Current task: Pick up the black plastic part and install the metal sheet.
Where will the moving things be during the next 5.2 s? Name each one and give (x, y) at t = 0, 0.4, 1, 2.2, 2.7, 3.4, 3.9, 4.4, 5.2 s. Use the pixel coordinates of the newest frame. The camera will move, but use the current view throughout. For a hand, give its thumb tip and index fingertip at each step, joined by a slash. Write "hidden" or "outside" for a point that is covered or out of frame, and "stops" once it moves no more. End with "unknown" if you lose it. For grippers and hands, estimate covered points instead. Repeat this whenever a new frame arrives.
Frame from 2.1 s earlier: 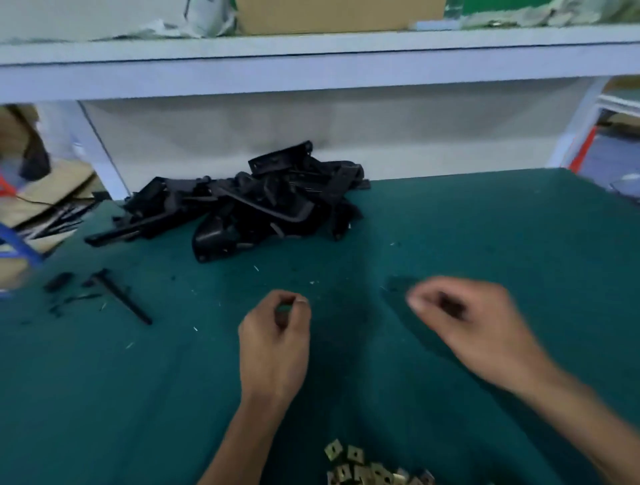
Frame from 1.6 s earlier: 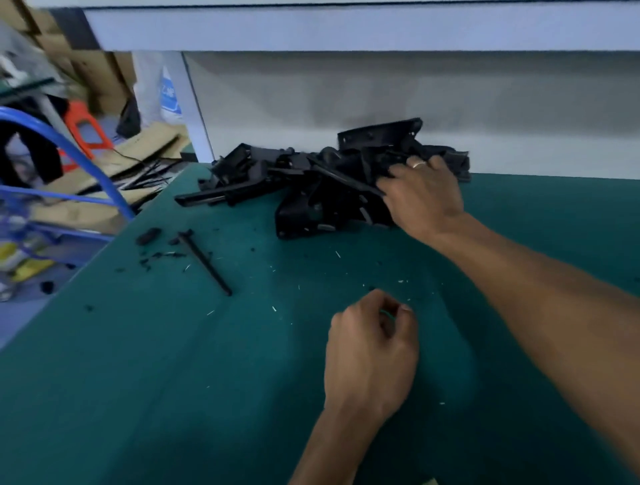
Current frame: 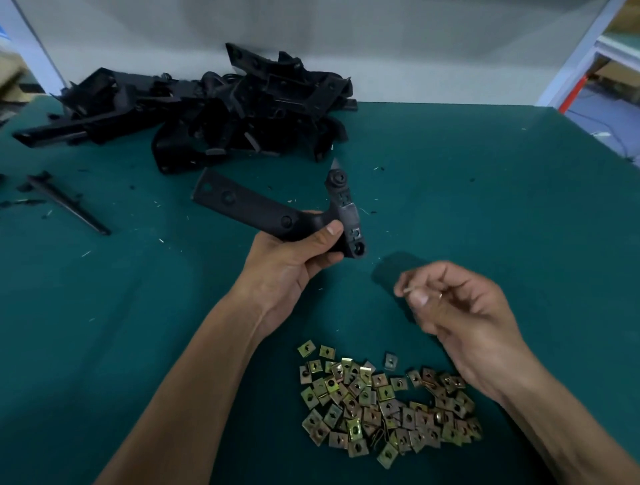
black plastic bracket: (295, 222) (296, 224) (307, 233) (292, 227) (289, 229) (289, 226) (297, 227) (297, 224) (306, 225)
small metal sheet clip: (408, 291) (367, 229) (383, 230) (359, 238) (363, 238) (351, 238) (358, 246) (353, 249) (360, 254)
small metal sheet clip: (390, 360) (390, 360) (390, 360) (390, 360) (390, 360) (390, 360) (388, 356) (382, 233) (373, 219)
left hand: (338, 226)/(336, 223) (338, 226)/(336, 224) (351, 244)/(342, 239) (334, 231)/(338, 226) (334, 238)/(332, 228) (321, 215)/(327, 215) (326, 217)/(335, 226) (330, 215)/(343, 228) (341, 234)/(343, 236)
right hand: (407, 295)/(413, 298) (375, 236)/(365, 220) (384, 226)/(382, 229) (370, 244)/(370, 229) (374, 237)/(372, 244) (381, 287)/(373, 271) (387, 361)/(397, 361) (386, 238)/(379, 234) (383, 227)/(382, 218)

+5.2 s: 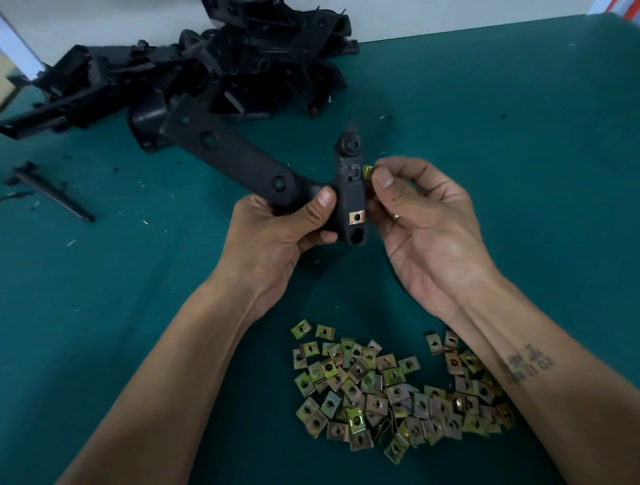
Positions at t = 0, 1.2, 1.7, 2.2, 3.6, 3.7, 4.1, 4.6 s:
black plastic bracket: (288, 188) (289, 191) (262, 192) outside hidden hidden hidden hidden
small metal sheet clip: (356, 217) (358, 224) (346, 176) outside hidden hidden hidden hidden
small metal sheet clip: (368, 172) (357, 180) (316, 143) outside hidden hidden hidden hidden
left hand: (330, 194)/(335, 198) (332, 196)/(336, 205) (293, 168)/(315, 169) (517, 242)/(622, 233) (292, 185)/(315, 190) (260, 178)/(284, 186) (281, 163)/(288, 185) (280, 161)/(293, 185)
right hand: (380, 180)/(380, 169) (391, 183)/(356, 186) (342, 214)/(339, 189) outside unknown

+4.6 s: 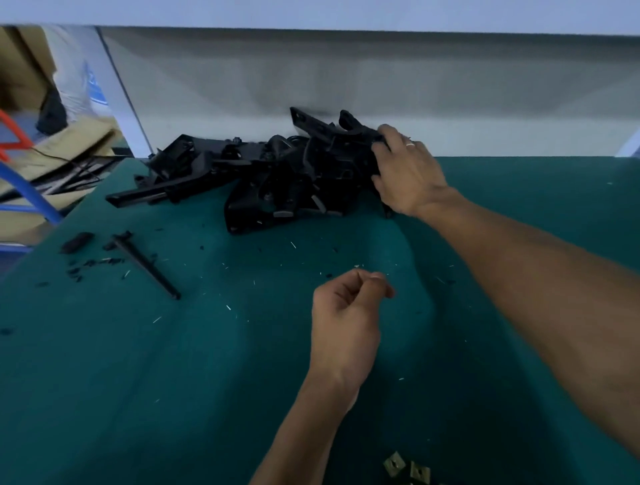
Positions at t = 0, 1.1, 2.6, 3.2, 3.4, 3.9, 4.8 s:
black plastic bracket: (368, 160) (358, 310) (396, 346) (389, 338) (388, 338) (388, 341) (386, 334)
small metal sheet clip: hidden hidden (474, 331) (453, 308) (456, 314) (447, 308) (440, 322)
left hand: (378, 276)/(388, 300) (371, 272)/(382, 259) (446, 312)/(428, 322) (435, 303)/(411, 316) (436, 301)/(409, 315) (443, 317)/(416, 311) (428, 316)/(414, 316)
right hand: (378, 173)/(382, 152) (447, 422)/(413, 378) (477, 344)/(473, 322) (463, 304)/(453, 306) (464, 313)/(466, 311) (455, 314)/(456, 298) (487, 299)/(467, 334)

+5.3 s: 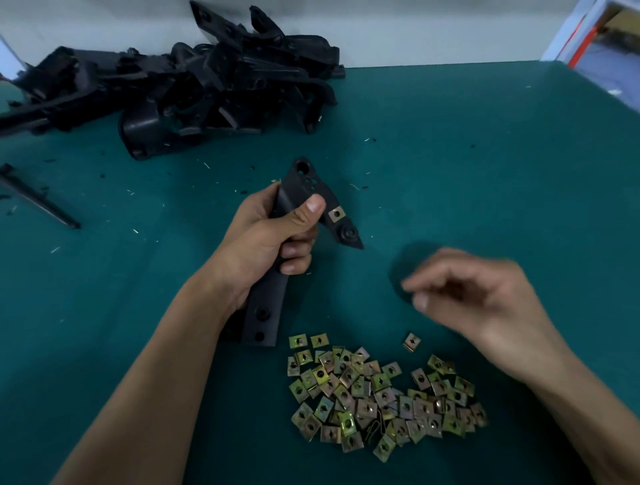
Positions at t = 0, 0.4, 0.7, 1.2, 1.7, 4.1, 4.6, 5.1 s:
black plastic bracket: (284, 232) (285, 237) (286, 236) (289, 244) (289, 242) outside hidden hidden
small metal sheet clip: (337, 214) (340, 216) (342, 216) (348, 231) (346, 232) outside hidden hidden
small metal sheet clip: (411, 342) (402, 335) (387, 247) (345, 192) (345, 189) outside hidden hidden
left hand: (322, 202)/(301, 215) (326, 205)/(302, 217) (329, 206)/(304, 214) (318, 198)/(324, 215) (319, 201)/(328, 216) unknown
right hand: (404, 305)/(404, 290) (398, 343)/(409, 339) (387, 253)/(390, 252) (354, 199)/(349, 180) (350, 198)/(356, 185) outside unknown

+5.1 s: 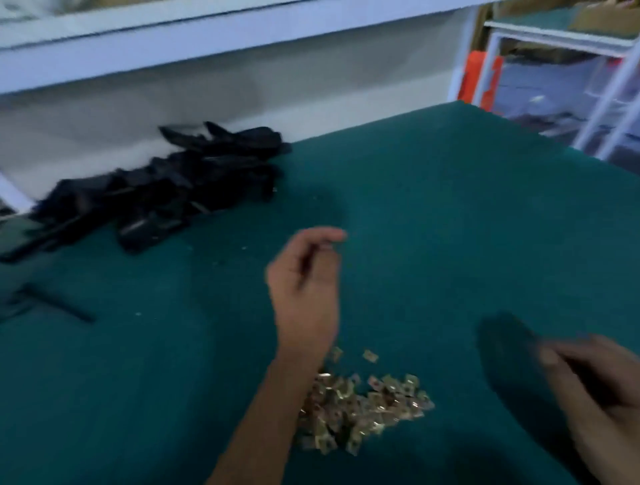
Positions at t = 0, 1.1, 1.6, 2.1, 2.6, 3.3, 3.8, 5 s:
black plastic bracket: hidden (293, 196) (241, 280) (251, 280) (248, 282) stops
small metal sheet clip: (370, 356) (370, 356) (370, 356) (348, 325) (306, 284) (303, 246) (290, 257) (289, 257)
left hand: (326, 246)/(340, 239) (256, 235)/(251, 224) (258, 255)/(260, 258) (263, 257)/(260, 242) (274, 254)/(264, 252) (281, 263)/(268, 253) (280, 262)/(264, 252) (279, 263)/(262, 255)
right hand: (541, 351)/(524, 349) (288, 160)/(302, 164) (341, 299)/(331, 288) (352, 337)/(353, 337) (343, 305)/(334, 293) (307, 243)/(301, 246) (296, 256)/(294, 250) (293, 258)/(294, 256)

